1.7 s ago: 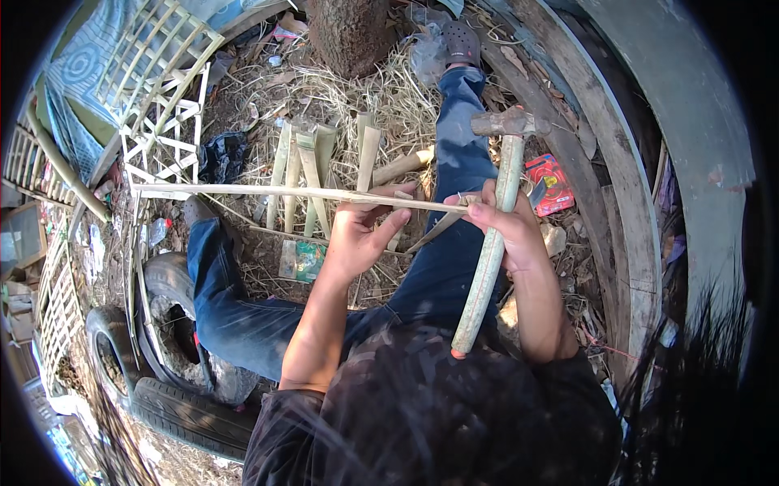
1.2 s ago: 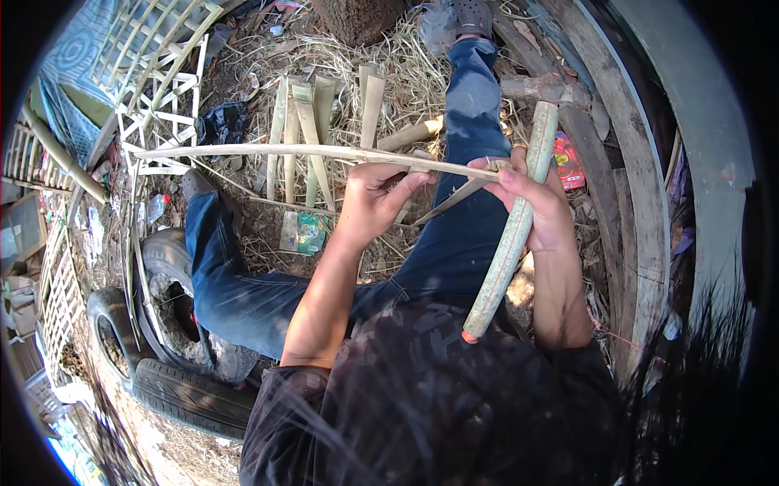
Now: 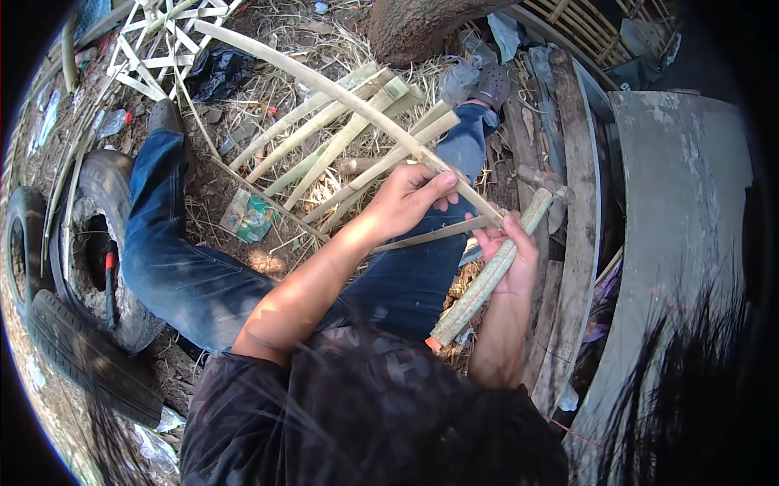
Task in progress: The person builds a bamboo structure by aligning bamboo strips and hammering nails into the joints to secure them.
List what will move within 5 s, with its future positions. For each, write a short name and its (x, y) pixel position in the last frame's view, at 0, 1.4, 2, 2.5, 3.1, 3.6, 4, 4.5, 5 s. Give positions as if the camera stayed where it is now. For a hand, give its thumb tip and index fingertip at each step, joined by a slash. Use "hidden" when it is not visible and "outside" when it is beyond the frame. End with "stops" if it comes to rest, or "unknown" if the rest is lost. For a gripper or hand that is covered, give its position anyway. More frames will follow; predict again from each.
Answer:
hammer with pale handle: (505, 253) (514, 286) (520, 272) (497, 263) (488, 272) (474, 267) (425, 233) (431, 180) (419, 175)
bamboo slat frame: (347, 146) (356, 221) (348, 259) (307, 288) (325, 283) (316, 285) (314, 268) (288, 207) (283, 214)
left hand: (454, 178)/(460, 189) (421, 305)/(427, 281) (377, 370)/(396, 341) (360, 401)/(382, 375) (354, 386)/(374, 378) (352, 396)/(380, 377) (366, 375)/(376, 358) (385, 302)/(396, 280) (378, 285)/(376, 256)
right hand: (509, 218)/(511, 223) (484, 320)/(502, 300) (489, 304)/(506, 291) (471, 295)/(485, 282) (463, 303)/(478, 289) (449, 300)/(465, 287) (401, 281)/(420, 273) (403, 229)/(424, 207) (400, 224)/(415, 192)

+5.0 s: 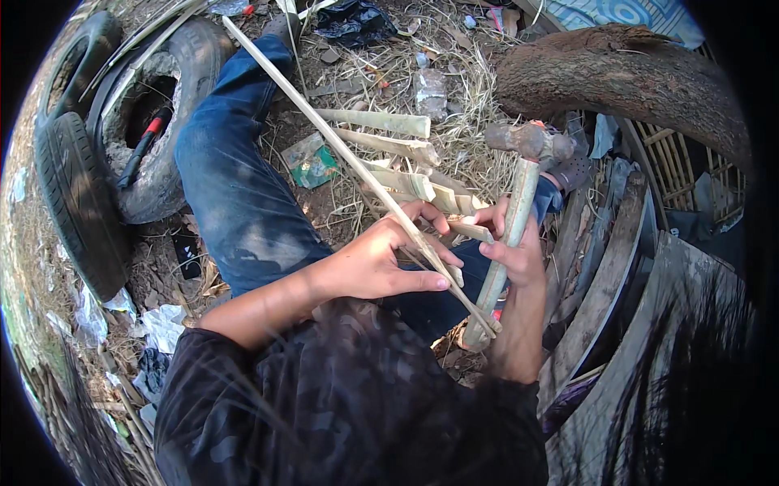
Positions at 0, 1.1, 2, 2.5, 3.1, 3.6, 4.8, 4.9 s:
hammer with pale handle: (516, 219) (530, 239) (553, 261) (576, 215) (567, 227) (566, 232) (559, 225) (559, 228)
bamboo slat frame: (389, 182) (411, 170) (416, 165) (414, 167) (443, 163) (448, 168) (437, 189) (439, 191)
left hand: (447, 289)/(454, 264) (486, 264)/(470, 213) (504, 247)/(489, 207) (504, 229)/(512, 194) (519, 226)/(509, 201) (528, 197)/(509, 171) (526, 210)/(494, 165) (510, 206)/(490, 168)
right hand: (480, 248)/(504, 230) (519, 249)/(523, 236) (544, 259)/(553, 250) (541, 220)/(562, 227) (532, 238)/(544, 212) (542, 235)/(550, 207) stops

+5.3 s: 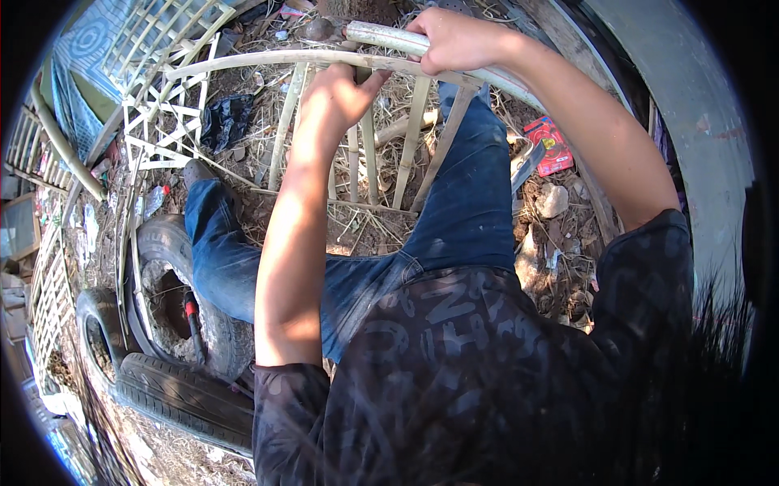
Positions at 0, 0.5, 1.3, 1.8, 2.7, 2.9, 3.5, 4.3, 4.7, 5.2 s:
hammer with pale handle: (428, 49) (436, 51) (456, 78) (469, 65) (485, 69) (473, 87) (455, 141) (483, 129) (495, 159) (481, 173)
bamboo slat frame: (347, 128) (340, 122) (321, 118) (329, 99) (345, 119) (320, 155) (341, 185) (349, 179) (362, 164) (370, 162)
left hand: (389, 77)/(365, 86) (397, 90)/(377, 86) (398, 103)/(414, 113) (408, 85)/(421, 94) (429, 106)/(438, 113) (425, 160)/(429, 155) (407, 264)/(421, 234) (393, 235)/(405, 233) (376, 221)/(400, 210) (371, 218)/(402, 206)
right hand: (430, 65)/(417, 55) (438, 71)/(423, 57) (462, 104)/(443, 92) (468, 87)/(448, 79) (491, 108)/(474, 88) (489, 138)/(475, 122) (483, 191)/(455, 176) (510, 174)/(482, 160) (517, 202)/(489, 183) (512, 213)/(472, 190)

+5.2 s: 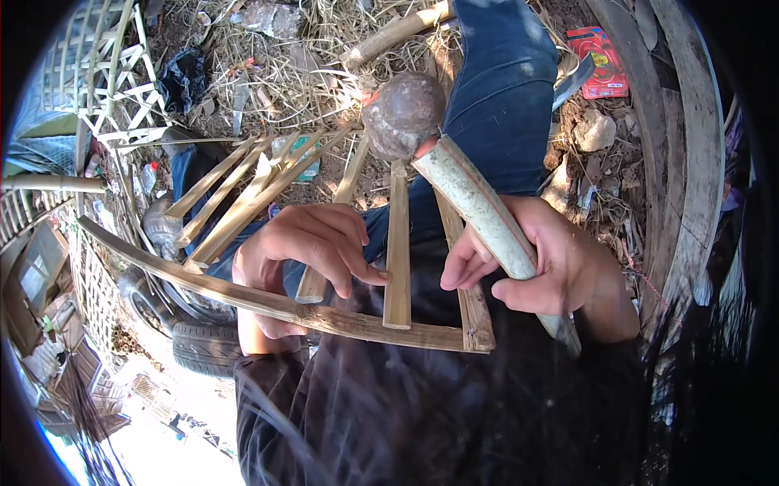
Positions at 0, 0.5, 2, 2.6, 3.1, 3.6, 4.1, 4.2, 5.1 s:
hammer with pale handle: (472, 204) (461, 192) outside outside outside outside outside outside outside
bamboo slat frame: (292, 225) (284, 210) (213, 78) (262, 34) (294, 30) (303, 26) (308, 35) (294, 44) (290, 44)
left hand: (299, 335)/(340, 293) (305, 327)/(356, 282) outside outside (359, 16)/(335, 4) (265, 78)/(258, 86) (251, 104)/(252, 117) (245, 112)/(248, 124) (314, 45)/(267, 44)
right hand: (501, 289)/(450, 240) (494, 278)/(443, 230) outside outside outside outside outside outside outside

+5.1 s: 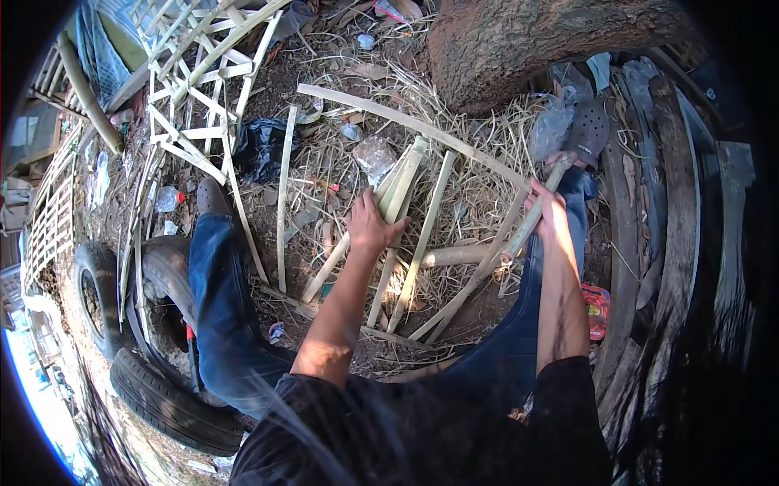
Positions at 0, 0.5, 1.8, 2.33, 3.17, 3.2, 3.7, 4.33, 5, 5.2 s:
hammer with pale handle: (538, 204) (532, 188) (522, 215) (576, 319) (571, 376) (568, 374) (559, 341) (485, 276) (476, 274) (476, 271)
bamboo slat frame: (396, 219) (380, 214) (368, 222) stops
flat grey stone: (375, 158) (375, 158) (375, 158) (375, 158) (375, 158) (375, 158) (375, 158) (375, 158) (400, 176) (410, 178)
left hand: (406, 222)/(367, 187) (378, 207)/(347, 186) (360, 257)/(347, 230) (225, 427)/(200, 429) (161, 446)/(128, 433) (159, 448)/(125, 432) (336, 369)/(301, 291) (407, 251)/(386, 236) (401, 183)/(373, 189) (397, 185)/(381, 196)
right hand: (533, 180)/(535, 184) (523, 163)/(524, 167) (513, 194)/(514, 186) (560, 325)/(565, 301) (550, 379)/(560, 357) (549, 380)/(559, 358) (536, 340)/(544, 318) (484, 270)/(493, 260) (465, 274)/(470, 252) (464, 274)/(469, 252)

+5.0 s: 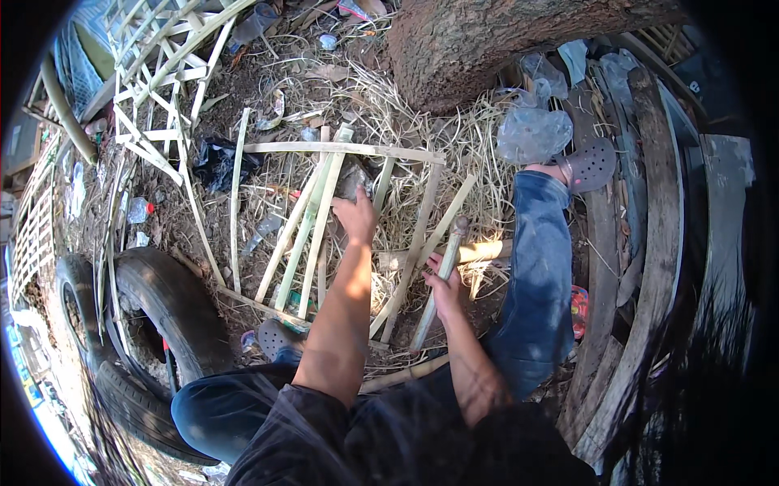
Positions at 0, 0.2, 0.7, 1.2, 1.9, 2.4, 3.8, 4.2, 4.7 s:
hammer with pale handle: (442, 277) (442, 274) (438, 279) (440, 277) (429, 277) (437, 282) (446, 289) (448, 297) (430, 262)
bamboo slat frame: (326, 231) (326, 231) (326, 231) (326, 231) (326, 243) (336, 248) (334, 241) (335, 242) (324, 246)
flat grey stone: (354, 181) (365, 183) (375, 189) (378, 185) (392, 198) stops
left hand: (360, 186)/(333, 193) (356, 189)/(342, 201) (368, 189)/(358, 200) (382, 184)/(379, 192) (389, 220)/(382, 221) (378, 236)/(381, 245) (392, 243)/(378, 227) (425, 259)/(424, 256) (377, 236)/(379, 244)
right hand: (430, 278)/(435, 255) (429, 277)/(434, 255) (425, 283)/(425, 259) (425, 287)/(424, 265) (415, 282)/(414, 264) (425, 279)/(426, 269) (434, 288)/(432, 270) (437, 304)/(433, 279) (421, 260)/(416, 248)

